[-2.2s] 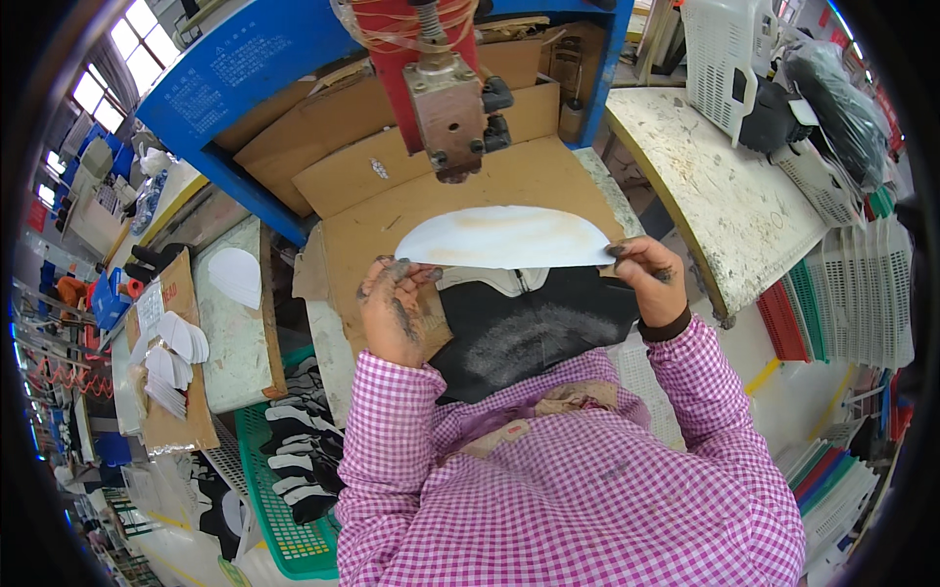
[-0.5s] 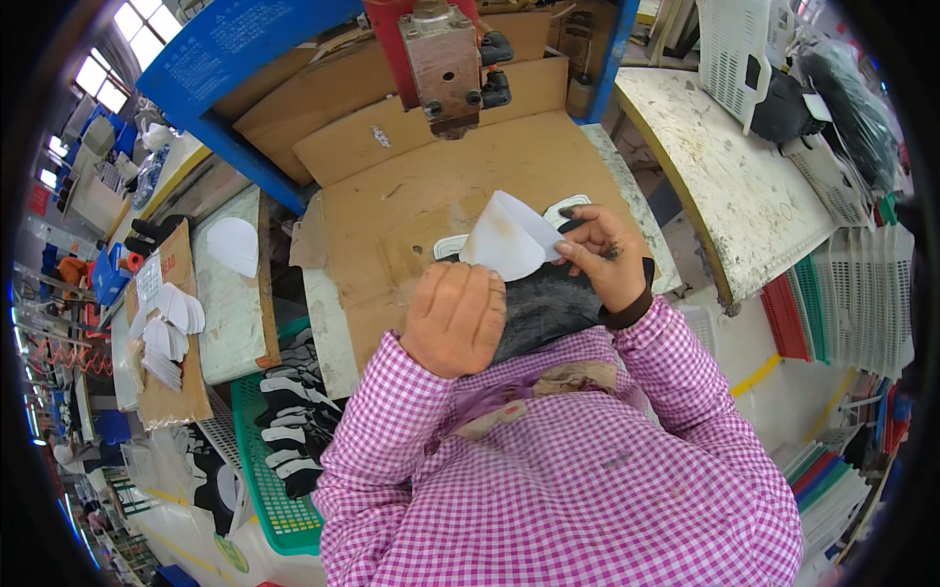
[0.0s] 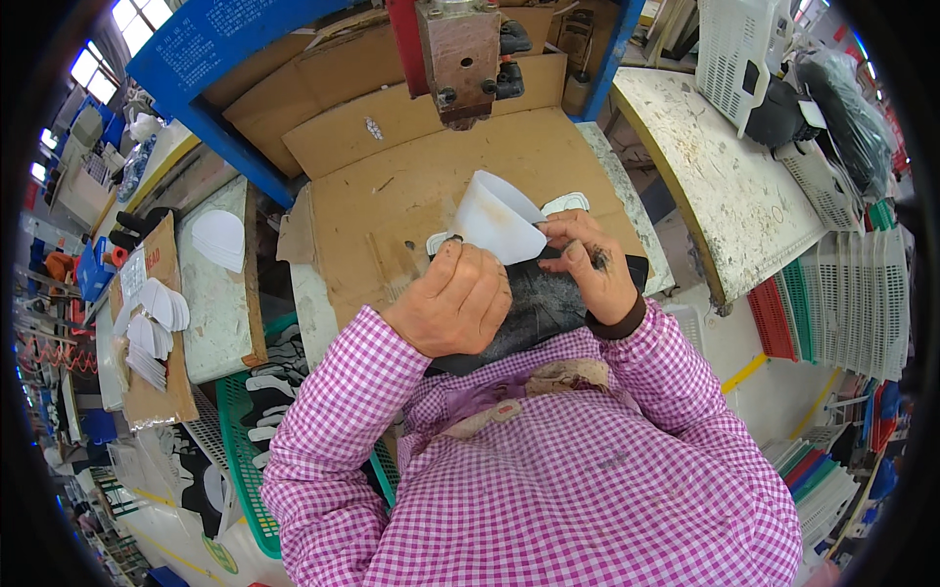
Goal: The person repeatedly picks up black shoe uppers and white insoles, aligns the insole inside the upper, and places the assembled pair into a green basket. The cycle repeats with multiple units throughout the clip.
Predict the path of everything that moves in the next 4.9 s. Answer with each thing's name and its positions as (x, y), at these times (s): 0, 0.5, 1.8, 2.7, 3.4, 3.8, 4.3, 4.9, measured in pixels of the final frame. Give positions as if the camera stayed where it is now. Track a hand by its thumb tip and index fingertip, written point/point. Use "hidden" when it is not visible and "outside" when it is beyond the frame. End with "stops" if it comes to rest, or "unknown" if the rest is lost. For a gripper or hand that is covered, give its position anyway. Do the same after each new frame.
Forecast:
white half-moon insole piece: (495, 220) (492, 220) (549, 297) (490, 311) (473, 316) stops
black shoe upper with white trim: (540, 301) (540, 301) (472, 326) (455, 283) (450, 281) (451, 279) (463, 269) (463, 257)
left hand: (493, 284)/(489, 267) (494, 286)/(488, 270) (442, 353)/(422, 352) (440, 317)/(450, 309) (441, 317)/(451, 305) (437, 317)/(450, 309) (463, 314)/(460, 291) (463, 303)/(457, 297)
right hand: (547, 249)/(540, 234) (540, 240)/(539, 227) (611, 304)/(603, 302) (549, 324)/(551, 316) (524, 337)/(528, 328) (524, 339)/(527, 329) (524, 344)/(527, 331) (488, 329)/(499, 320)

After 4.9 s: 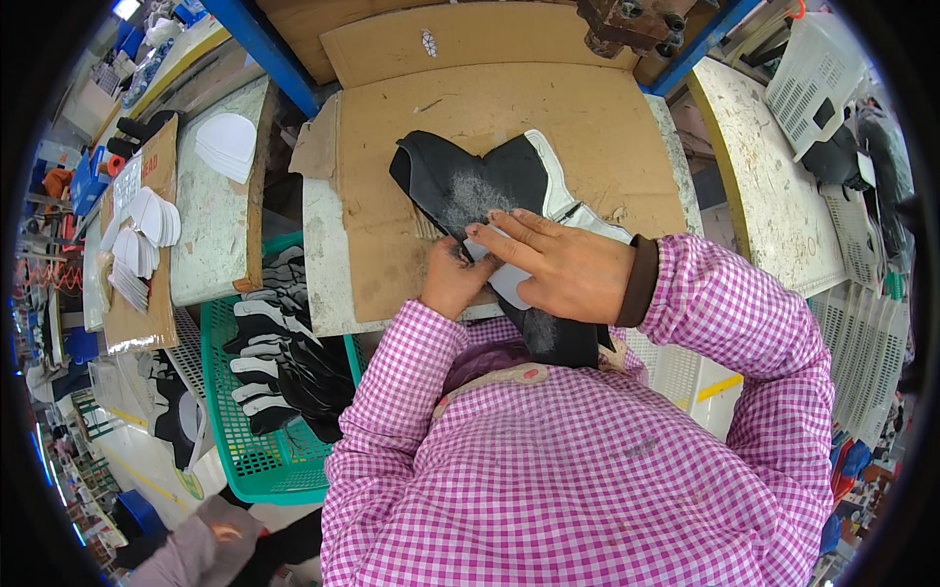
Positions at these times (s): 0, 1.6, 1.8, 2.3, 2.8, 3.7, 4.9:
white half-moon insole piece: (504, 274) (445, 242) (455, 232) (489, 225) (487, 236) (415, 225) (388, 235)
black shoe upper with white trim: (507, 203) (431, 181) (434, 181) (483, 173) (490, 183) (390, 180) (361, 188)
left hand: (497, 252)/(490, 244) (411, 266)/(398, 244) (416, 256)/(407, 239) (460, 247)/(454, 230) (425, 263)/(422, 246) (379, 266)/(367, 244) (380, 282)/(377, 281)
right hand: (531, 290)/(543, 281) (593, 185)/(577, 169) (604, 189)/(564, 173) (524, 233)/(506, 210) (513, 235)/(510, 217) (452, 215)/(448, 187) (419, 210)/(411, 187)

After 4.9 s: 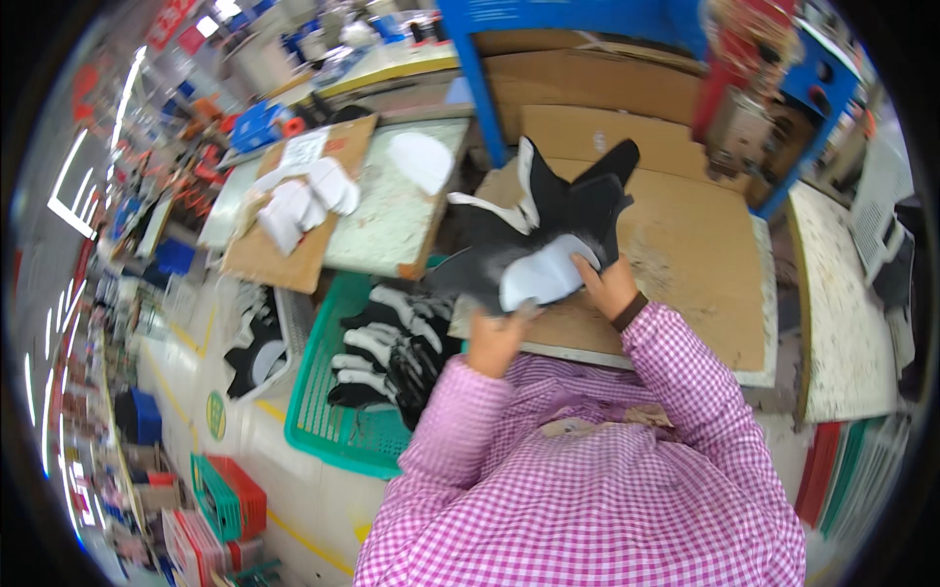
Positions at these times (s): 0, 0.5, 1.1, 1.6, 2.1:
black shoe upper with white trim: (536, 232) (492, 289) (514, 283) (496, 312) (358, 332)
left hand: (528, 305)/(523, 305) (385, 298)/(441, 267) (460, 321)/(454, 296) (462, 364)/(452, 321) (318, 415)/(303, 387)
right hand: (573, 262)/(571, 244) (555, 319)/(533, 300) (554, 345)/(572, 231) (560, 342)/(562, 297) (510, 362)/(488, 299)

